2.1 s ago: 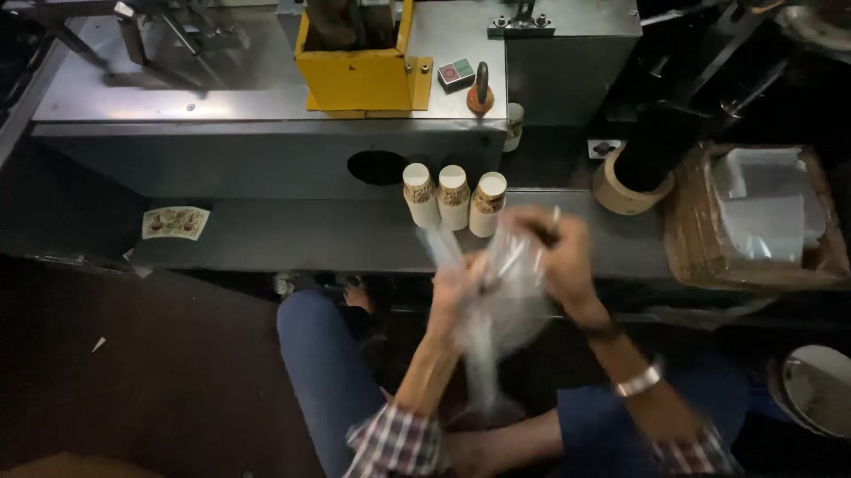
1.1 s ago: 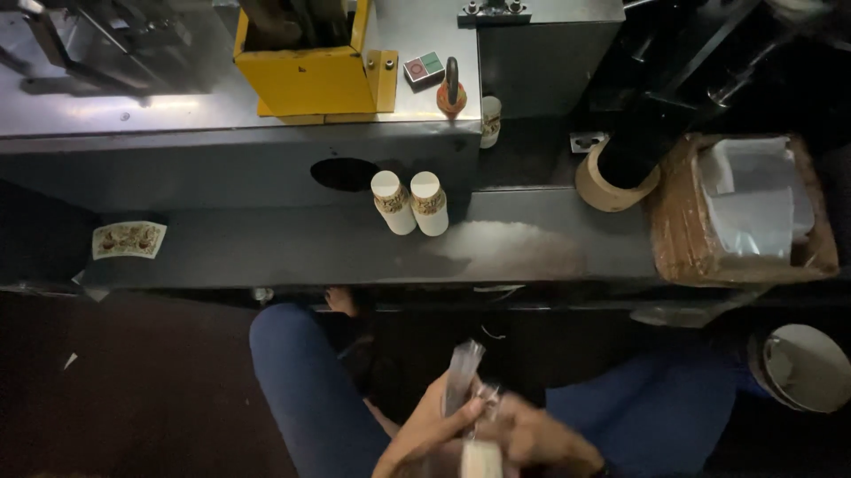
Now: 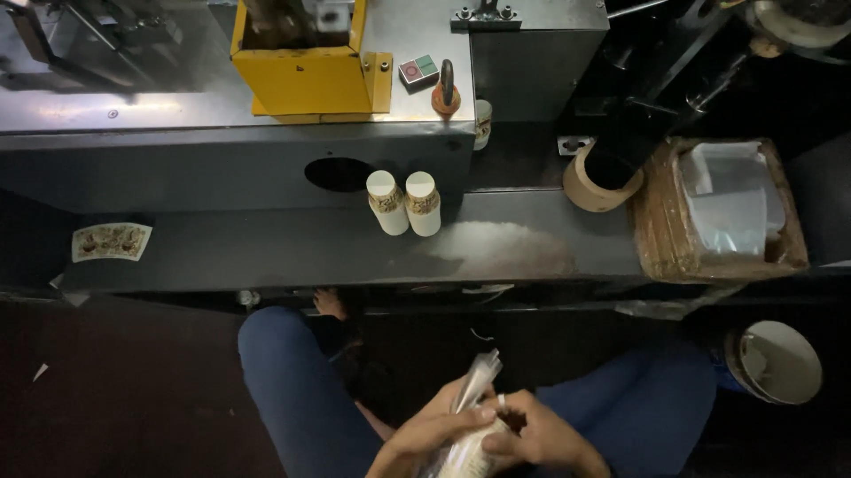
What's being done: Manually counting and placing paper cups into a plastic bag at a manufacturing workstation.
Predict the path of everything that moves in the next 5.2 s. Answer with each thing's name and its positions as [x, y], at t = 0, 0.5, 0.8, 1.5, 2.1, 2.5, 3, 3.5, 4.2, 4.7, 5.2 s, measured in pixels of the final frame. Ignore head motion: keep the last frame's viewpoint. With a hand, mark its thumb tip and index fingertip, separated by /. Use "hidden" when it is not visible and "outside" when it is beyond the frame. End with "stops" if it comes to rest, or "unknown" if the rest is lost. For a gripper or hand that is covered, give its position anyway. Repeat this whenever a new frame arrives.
bundle of clear plastic bags: [471, 392] [391, 384] [392, 365] [448, 396] [451, 384] [442, 391] [451, 378] [439, 393] [432, 351] [438, 284] [456, 349]
short stack of paper cups: [475, 449] [427, 382] hidden hidden hidden hidden hidden hidden hidden hidden hidden
short stack of paper cups: [423, 203] [423, 203] [423, 203] [423, 203] [423, 203] [423, 203] [423, 203] [423, 203] [423, 203] [433, 215] [445, 442]
clear plastic bag: [475, 446] [427, 382] hidden hidden hidden hidden hidden hidden hidden hidden hidden
clear plastic bag: hidden hidden hidden hidden [486, 393] [474, 413] [470, 424] [432, 380] [434, 437] [414, 158] [451, 429]
left hand: [490, 408]/[489, 393] [403, 333]/[412, 340] [411, 338]/[416, 337] [488, 409]/[483, 382] [479, 375]/[473, 379] [469, 372]/[477, 369] [478, 375]/[477, 360] [455, 379]/[460, 382] [454, 386]/[461, 378] [413, 229]/[412, 226] [475, 353]/[476, 347]
right hand: [484, 440]/[475, 424] [513, 375]/[501, 371] unknown

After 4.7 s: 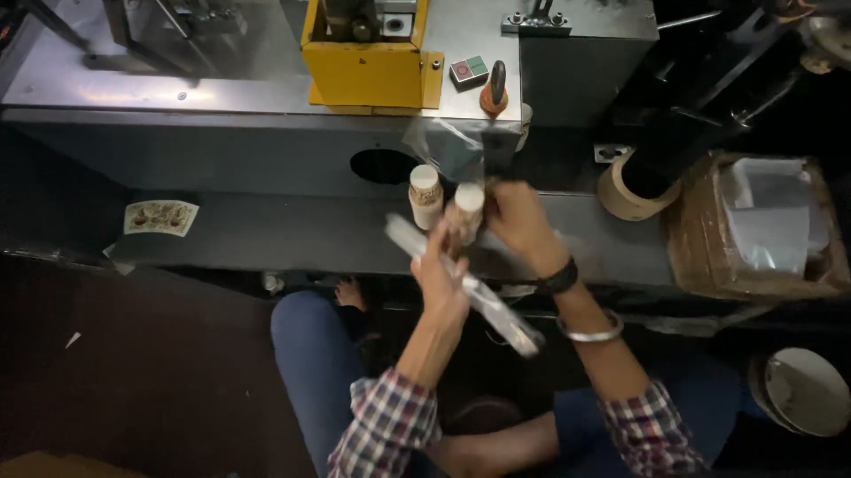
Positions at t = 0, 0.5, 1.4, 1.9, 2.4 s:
bundle of clear plastic bags: [463, 284] [473, 351] [469, 384] [471, 371] [473, 383]
short stack of paper cups: [463, 216] [455, 442] [483, 442] [476, 436] [472, 442]
clear plastic bag: [449, 159] [462, 430] [483, 440] [475, 436] [471, 442]
left hand: [443, 228]/[442, 225] [492, 356]/[493, 350] [499, 403]/[508, 380] [498, 390]/[496, 378] [496, 403]/[493, 395]
right hand: [481, 209]/[485, 197] [477, 417]/[470, 416] [494, 411]/[480, 385] [499, 410]/[492, 383] [495, 413]/[492, 375]

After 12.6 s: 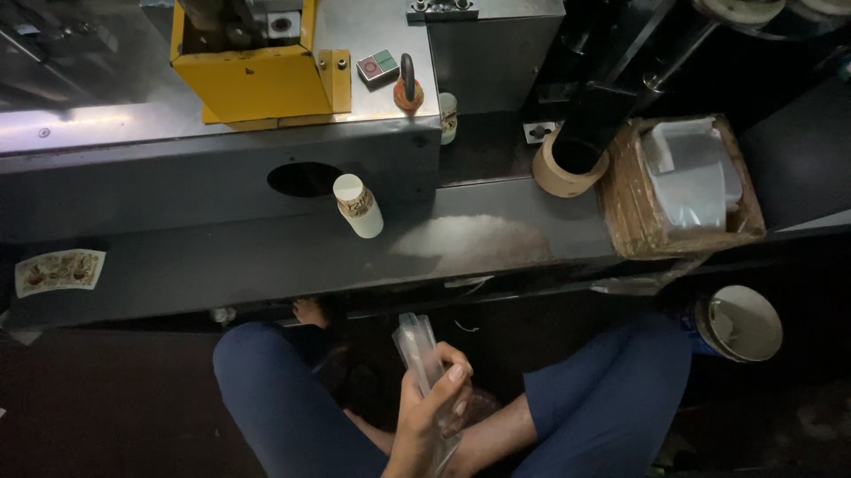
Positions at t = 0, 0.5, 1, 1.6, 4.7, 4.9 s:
bundle of clear plastic bags: [425, 378] [425, 376] [426, 377] [421, 377] [374, 330] [361, 309]
tall stack of paper cups: hidden hidden hidden hidden [400, 407] [428, 383]
left hand: [460, 362]/[466, 372] [458, 361]/[464, 370] [458, 361]/[463, 370] [453, 360]/[459, 367] [395, 341]/[413, 285] [395, 310]/[405, 291]

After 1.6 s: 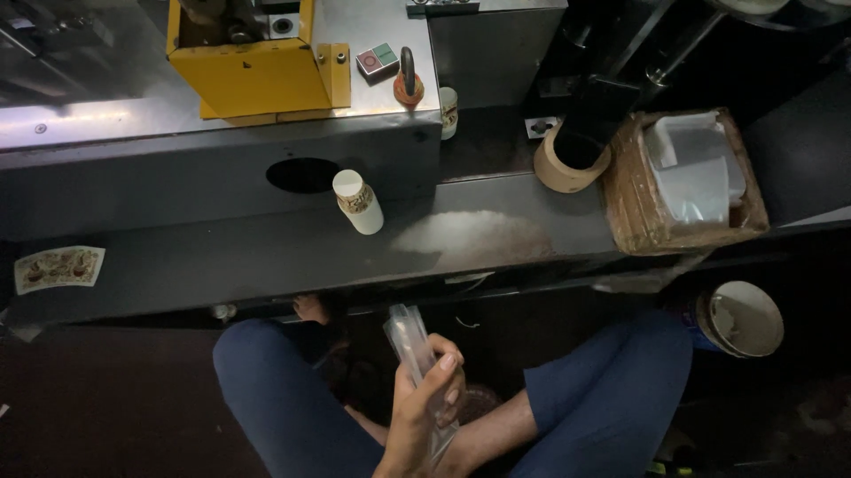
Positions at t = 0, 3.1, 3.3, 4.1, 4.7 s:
bundle of clear plastic bags: [420, 369] [373, 322] [360, 301] [456, 374] [445, 366]
tall stack of paper cups: hidden [399, 398] [427, 375] [517, 335] [491, 328]
left hand: [452, 352]/[458, 359] [394, 333]/[412, 277] [394, 302]/[404, 283] [478, 404]/[492, 330] [472, 384]/[471, 327]

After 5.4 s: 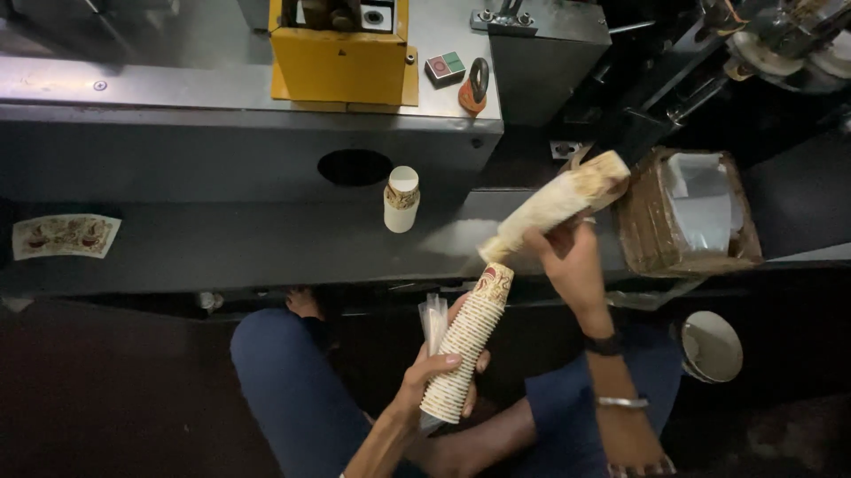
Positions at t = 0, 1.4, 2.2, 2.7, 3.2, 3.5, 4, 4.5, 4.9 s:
bundle of clear plastic bags: [433, 348] [412, 335] [403, 337] [387, 328] [385, 327] [386, 327] [407, 324] [420, 343] [410, 345]
tall stack of paper cups: [467, 343] [440, 327] [435, 323] [418, 311] [416, 309] [416, 309] [439, 328] [492, 281] [449, 290]
short stack of paper cups: [556, 206] [537, 225] [484, 210] [452, 194] [441, 196] stops
left hand: [456, 357]/[468, 294] [431, 338]/[444, 283] [418, 337]/[440, 283] [401, 324]/[427, 285] [399, 324]/[426, 288] [400, 323]/[421, 281] [422, 337]/[447, 285] [431, 314]/[458, 304] [408, 314]/[446, 315]
right hand: [527, 238]/[542, 211] [521, 249]/[518, 214] [463, 233]/[483, 207] [427, 224]/[444, 201] [431, 207]/[447, 162] [441, 196]/[455, 146] [478, 256]/[472, 219] [509, 275]/[547, 229] [511, 273]/[507, 223]

